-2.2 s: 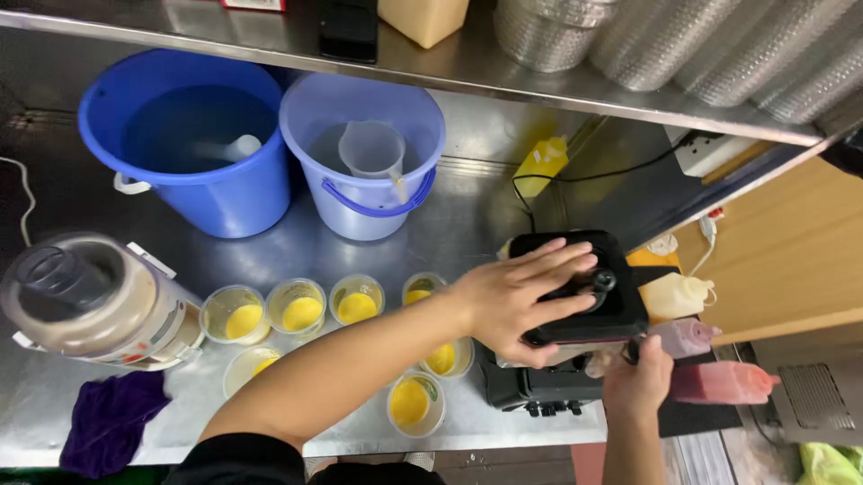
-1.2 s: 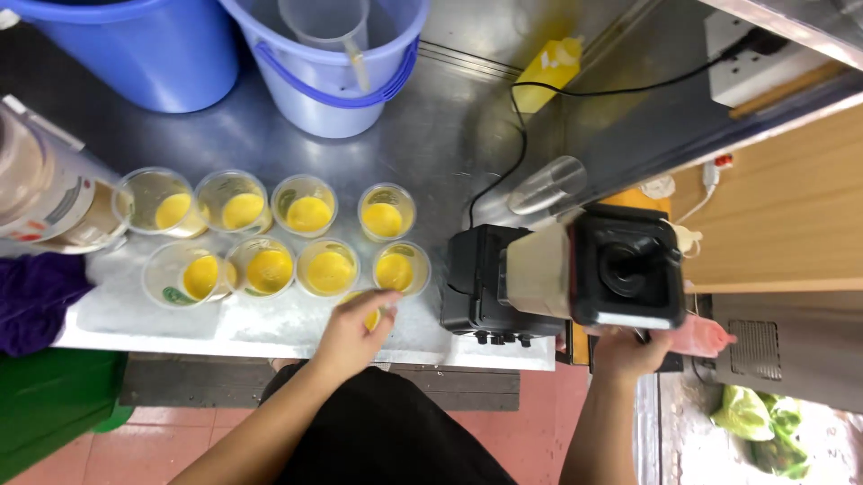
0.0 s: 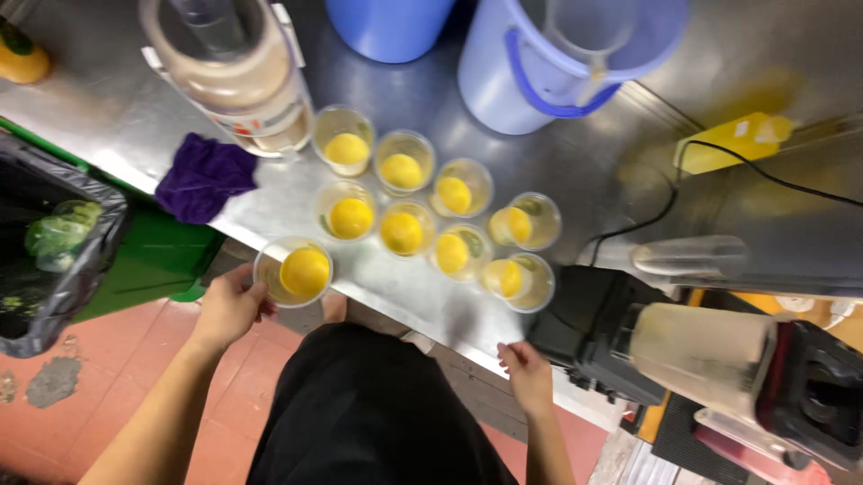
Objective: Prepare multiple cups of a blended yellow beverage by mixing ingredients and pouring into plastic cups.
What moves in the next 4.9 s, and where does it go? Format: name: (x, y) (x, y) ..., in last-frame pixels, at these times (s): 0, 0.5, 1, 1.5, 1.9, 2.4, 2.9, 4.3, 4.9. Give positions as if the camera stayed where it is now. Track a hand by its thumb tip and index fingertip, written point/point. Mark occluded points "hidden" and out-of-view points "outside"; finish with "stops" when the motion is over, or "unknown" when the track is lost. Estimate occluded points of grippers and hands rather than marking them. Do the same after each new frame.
clear plastic cup with yellow puree: (295, 271) (263, 186) (277, 173) (282, 170) (272, 172) (265, 165) (270, 165) (293, 163) (292, 167)
clear plastic cup with yellow puree: (526, 222) (526, 222) (528, 214) (511, 128) (379, 96) (347, 105) (356, 104) (517, 213) (510, 199)
left hand: (263, 286)/(268, 269) (237, 210)/(242, 195) (252, 196)/(257, 180) (266, 198)/(268, 182) (266, 201)/(266, 187) (266, 201)/(267, 185) (269, 201)/(272, 184) (267, 182)/(269, 169) (265, 187)/(266, 172)
right hand: (502, 347)/(502, 355) (531, 282)/(531, 281) (552, 226)/(555, 226) (557, 135)/(558, 135) (417, 87)/(428, 88) (378, 91)/(381, 93) (382, 93)/(385, 96) (537, 222)/(536, 218) (588, 68)/(616, 57)

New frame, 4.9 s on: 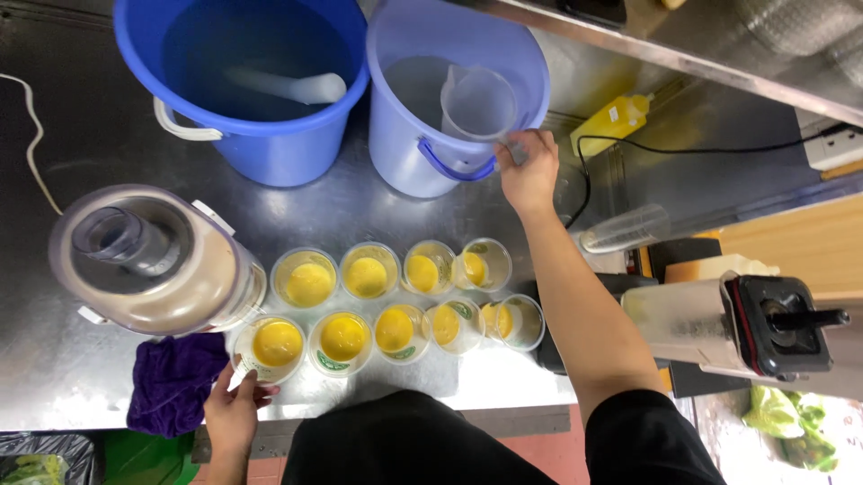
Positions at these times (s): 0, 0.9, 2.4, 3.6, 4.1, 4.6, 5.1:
clear plastic measuring jug: (477, 105) (454, 94) (464, 58) (372, 240) (379, 239) stops
left hand: (251, 374)/(241, 356) (257, 381)/(243, 366) (251, 379)/(237, 367) (251, 376)/(240, 356) (253, 382)/(242, 362) (243, 388)/(232, 369) (243, 391)/(233, 372)
right hand: (496, 148)/(515, 132) (446, 92)/(442, 90) (514, 72)/(525, 56) (401, 238)/(398, 229) (401, 235)/(399, 220) stops

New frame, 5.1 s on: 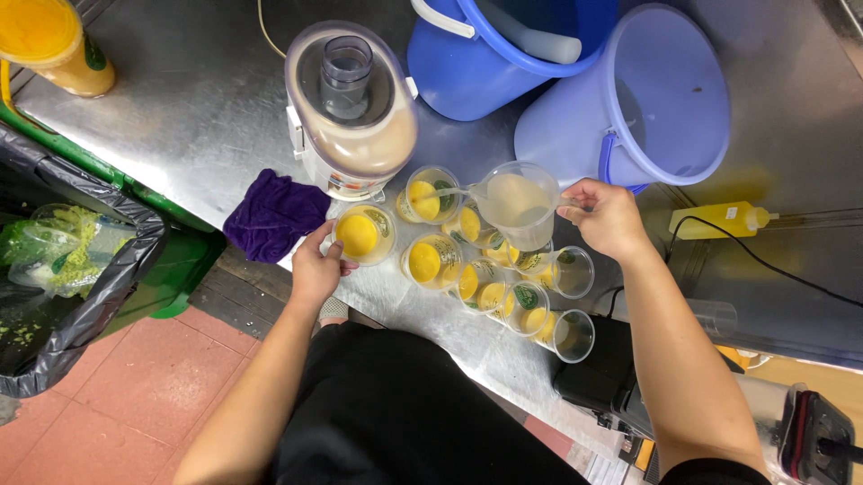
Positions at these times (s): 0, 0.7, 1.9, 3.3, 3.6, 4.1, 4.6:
clear plastic measuring jug: (520, 203) (519, 202) (504, 208) (457, 256) (453, 257) stops
left hand: (339, 242)/(337, 222) (341, 241)/(340, 220) (353, 239)/(351, 218) (290, 278)/(291, 259) (294, 277)/(295, 258) (298, 275)/(299, 259) (302, 277)/(304, 257)
right hand: (558, 210)/(564, 198) (560, 207)/(566, 194) (552, 225)/(553, 213) (493, 255)/(493, 236) (489, 257)/(489, 237) (486, 260)/(486, 241) (483, 250)/(483, 231)

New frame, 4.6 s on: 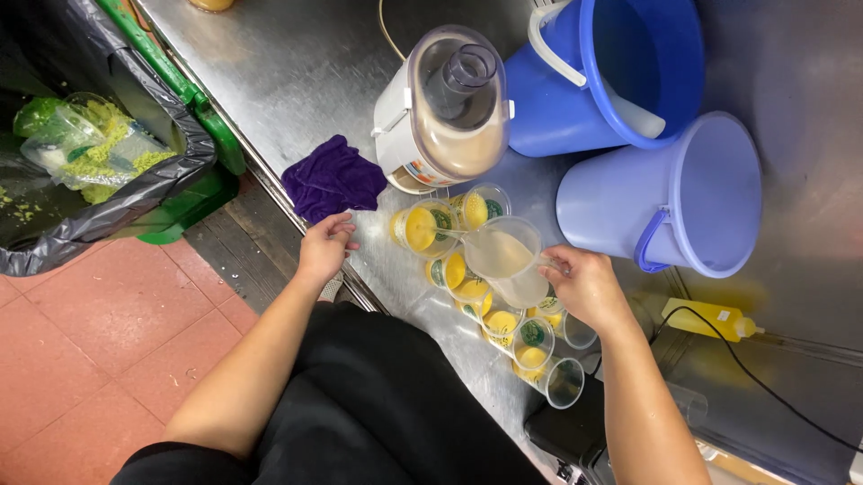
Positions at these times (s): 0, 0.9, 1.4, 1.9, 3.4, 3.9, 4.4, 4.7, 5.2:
clear plastic measuring jug: (508, 259) (539, 273) (540, 294) (540, 294) (549, 306) (575, 292) stops
left hand: (344, 234)/(350, 216) (363, 219)/(366, 206) (398, 225)/(403, 202) (400, 223)/(403, 198) (397, 224)/(400, 202) stops
right hand: (541, 268)/(547, 251) (578, 294)/(584, 280) (568, 311)/(571, 295) (569, 312)/(570, 298) (586, 329)/(590, 316) (599, 297)/(599, 281) (591, 285)/(590, 271) (593, 280)/(589, 268) (588, 277)/(582, 266)

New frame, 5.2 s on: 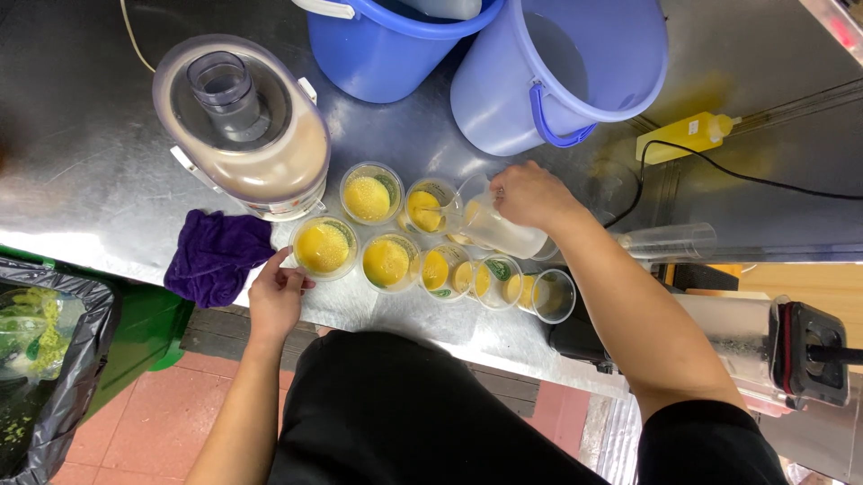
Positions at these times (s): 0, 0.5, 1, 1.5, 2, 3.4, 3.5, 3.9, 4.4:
clear plastic measuring jug: (496, 220) (502, 223) (565, 184) (584, 38) hidden (699, 141) (678, 179) (601, 262) (578, 264)
left hand: (299, 272)/(292, 250) (300, 271)/(294, 249) (299, 268)/(295, 247) (297, 271)/(290, 248) (301, 279)/(290, 254) (297, 254)/(292, 234) stops
right hand: (500, 204)/(491, 195) (513, 208)/(510, 202) (620, 202)/(624, 182) (617, 36)/(614, 26) (556, 75)/(559, 81) (741, 194)/(757, 192) (724, 231)/(738, 228) (647, 291)/(653, 282) (614, 281)/(621, 273)

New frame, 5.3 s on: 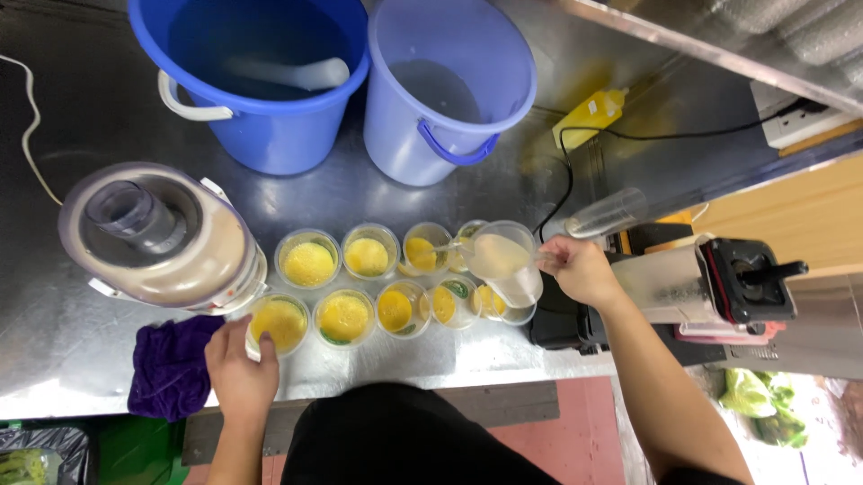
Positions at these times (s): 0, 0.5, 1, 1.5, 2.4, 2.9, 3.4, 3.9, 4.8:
clear plastic measuring jug: (506, 261) (502, 260) (507, 256) (517, 256) (536, 273) (536, 273) (534, 272) (532, 271) (458, 291)
left hand: (262, 336)/(247, 318) (292, 322)/(283, 298) (296, 325)/(286, 301) (301, 323)/(291, 301) (309, 313)/(301, 292) (312, 314)/(304, 293) (319, 317)/(311, 295) (319, 318)/(311, 297) (310, 333)/(302, 312)
right hand: (539, 262)/(541, 259) (534, 258)/(538, 251) (536, 255)/(539, 248) (556, 267)/(558, 259) (565, 272)/(570, 264) (562, 270)/(568, 262) (556, 268)/(560, 259) (559, 270)/(563, 260) (487, 287)/(481, 274)

